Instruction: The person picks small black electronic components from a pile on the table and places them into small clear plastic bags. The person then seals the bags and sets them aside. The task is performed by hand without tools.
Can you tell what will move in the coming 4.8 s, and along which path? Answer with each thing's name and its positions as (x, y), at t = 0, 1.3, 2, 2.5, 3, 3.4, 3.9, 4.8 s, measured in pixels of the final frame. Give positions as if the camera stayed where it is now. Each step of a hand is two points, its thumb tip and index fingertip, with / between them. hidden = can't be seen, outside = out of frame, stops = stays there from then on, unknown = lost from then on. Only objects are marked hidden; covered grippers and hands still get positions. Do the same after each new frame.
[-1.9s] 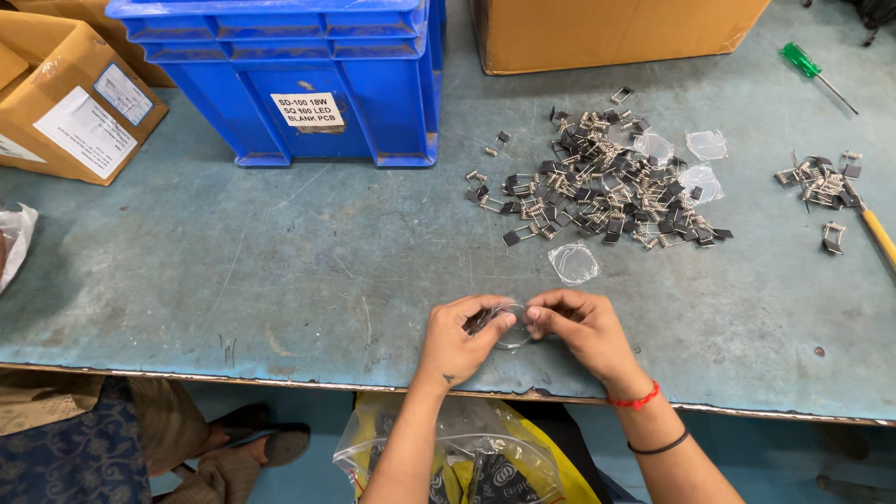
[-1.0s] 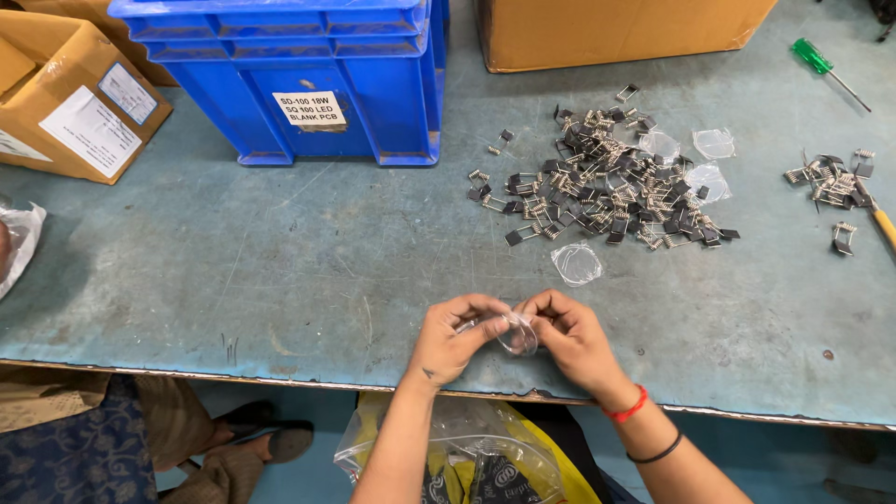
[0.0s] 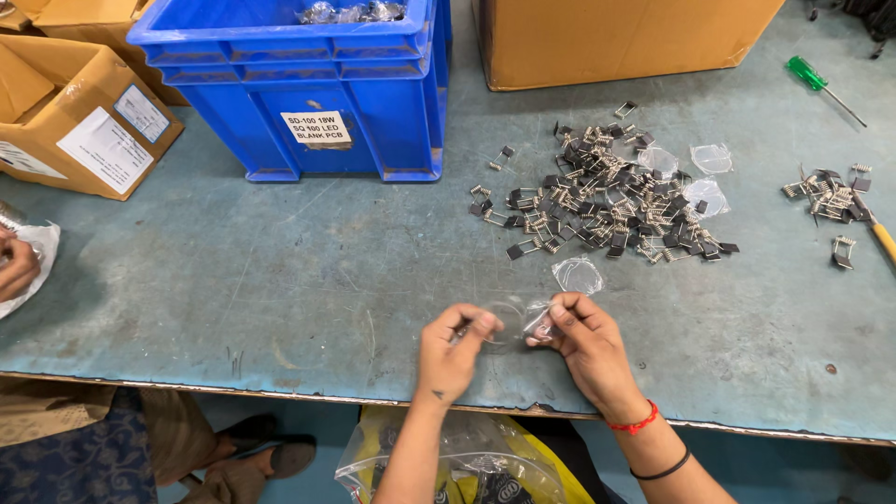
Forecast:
clear round plastic lens: (503, 321) (473, 314) (408, 334) (412, 339) (442, 333) (441, 328) (440, 325) hidden
small clear plastic bag: (538, 322) (535, 365) hidden hidden hidden hidden hidden hidden
small clear bag with lens: (577, 276) (577, 276) (577, 276) (577, 276) (581, 272) (585, 268) (573, 266) (508, 338)
left hand: (489, 317)/(494, 323) (462, 307)/(478, 317) (389, 309)/(391, 307) (389, 306)/(401, 314) (466, 323)/(464, 325) (453, 317)/(466, 321) (454, 314)/(466, 316) (501, 328)/(493, 315)
right hand: (562, 310)/(550, 310) (561, 352)/(551, 365) outside/(482, 490) (575, 294)/(591, 268) (581, 266)/(595, 249) (591, 264)/(602, 251) (585, 259)/(586, 252) (527, 310)/(517, 311)

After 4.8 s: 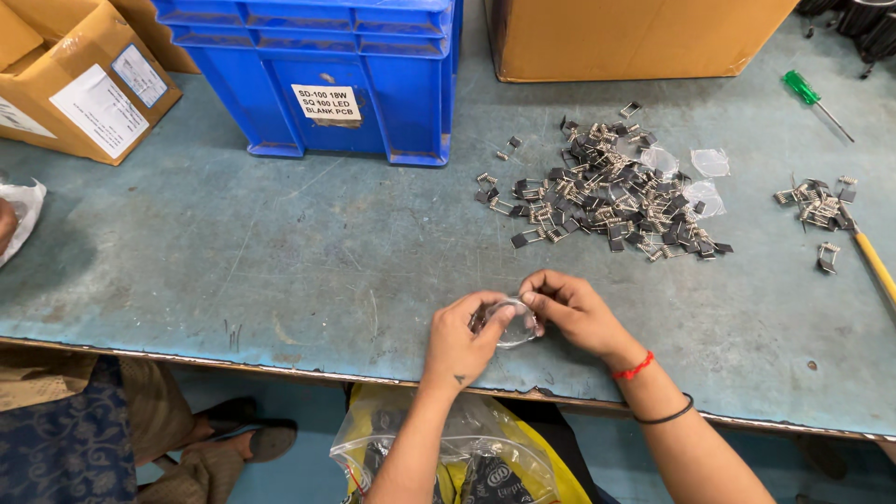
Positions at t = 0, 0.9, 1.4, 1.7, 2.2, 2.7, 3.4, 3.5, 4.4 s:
small clear bag with lens: (512, 322) (524, 320) (527, 315) (521, 313) (524, 323) (523, 325) (522, 327) (517, 323) (529, 329)
left hand: (510, 310)/(501, 297) (519, 330)/(515, 306) (527, 320)/(523, 288) (521, 313)/(518, 275) (528, 317)/(524, 294) (526, 319)/(525, 293) (526, 321)/(520, 292) (524, 319)/(515, 288) (519, 332)/(517, 330)
right hand: (532, 295)/(522, 296) (551, 315)/(545, 306) (550, 324)/(548, 303) (544, 339)/(539, 315) (559, 342)/(535, 319) (560, 339)/(534, 320) (549, 340)/(534, 328) (545, 340)/(535, 331) (558, 333)/(554, 336)

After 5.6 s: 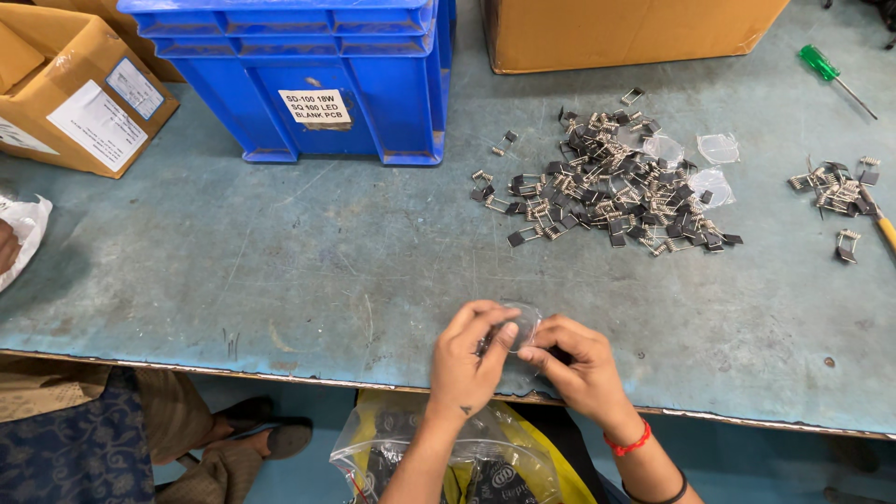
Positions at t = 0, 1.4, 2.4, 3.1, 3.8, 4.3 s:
small clear bag with lens: (710, 189) (710, 189) (712, 180) (720, 150) (739, 139) (618, 307)
small clear bag with lens: (718, 148) (718, 148) (718, 148) (717, 144) (739, 135) (618, 305)
left hand: (513, 326)/(512, 312) (380, 297)/(391, 297) (389, 285)/(399, 298) (398, 283)/(410, 294) stops
right hand: (527, 355)/(531, 349) (489, 494)/(479, 451) (708, 198)/(707, 162) (707, 149)/(724, 143) (718, 138)/(730, 131) (644, 249)/(627, 237)

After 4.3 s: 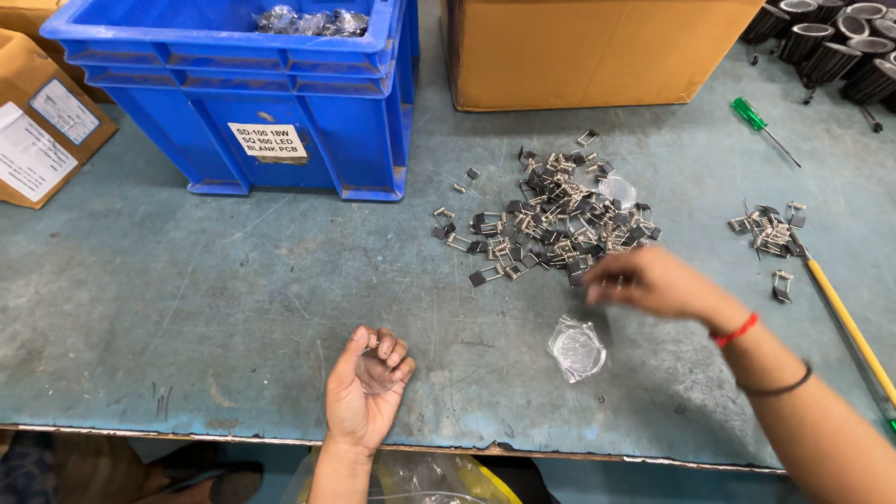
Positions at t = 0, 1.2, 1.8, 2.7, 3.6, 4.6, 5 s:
small clear bag with lens: (616, 190) (616, 185) (602, 182) (577, 342) (576, 349) stops
small clear bag with lens: hidden hidden hidden hidden (589, 204) (440, 351) (422, 341)
left hand: (357, 335)/(368, 345) (361, 328)/(370, 339) (362, 327)/(371, 340) (360, 332)/(370, 346) (362, 330)/(372, 343) (442, 366)/(439, 372) (422, 359)/(428, 363)
right hand: (601, 293)/(585, 280) (607, 172)/(615, 174) (584, 183)/(601, 175) (553, 324)/(560, 316) (591, 209)/(591, 192) (516, 314)/(504, 307) (611, 249)/(659, 230)

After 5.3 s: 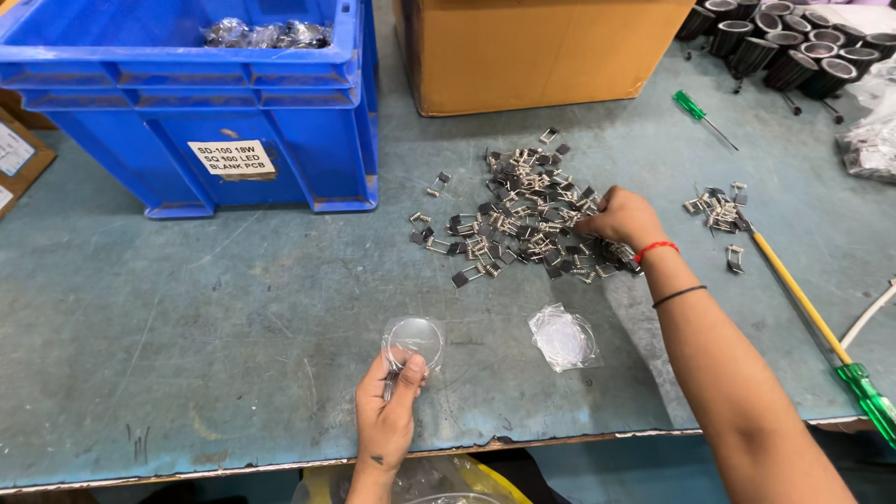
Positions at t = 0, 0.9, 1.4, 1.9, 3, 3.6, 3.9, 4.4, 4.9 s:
small clear bag with lens: (413, 344) (417, 345) (415, 344) (426, 350) (458, 384) (465, 391) (470, 395) (466, 389) (469, 385)
small clear bag with lens: hidden (592, 207) (606, 194) (556, 335) (565, 337) stops
left hand: (416, 361)/(422, 365) (419, 363)/(424, 366) (419, 361)/(426, 354) (415, 365)/(432, 369) (443, 386)/(441, 400) (452, 390)/(454, 392) (451, 396)/(460, 399) (450, 391)/(456, 398) (458, 390)/(457, 372)
right hand: (576, 229)/(606, 212) (581, 210)/(593, 193) (630, 199)/(625, 174) (561, 346)/(562, 330) (493, 371)/(481, 377) (498, 391)/(496, 401) (493, 388)/(486, 396) (509, 375)/(480, 368) (495, 382)/(483, 388)

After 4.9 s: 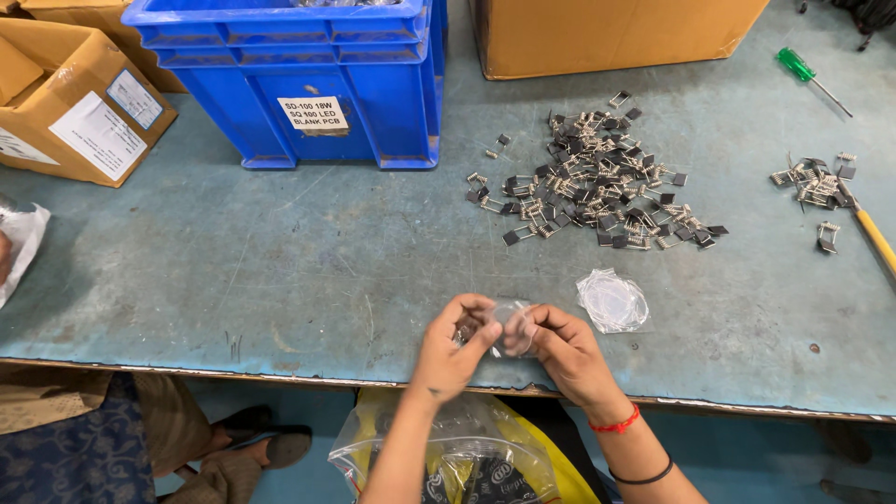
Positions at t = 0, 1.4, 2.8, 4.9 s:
left hand: (497, 329)/(498, 315) (491, 322)/(486, 327) (373, 306)/(385, 300) unknown
right hand: (534, 329)/(522, 333) (521, 336)/(510, 337) outside/(467, 479) unknown

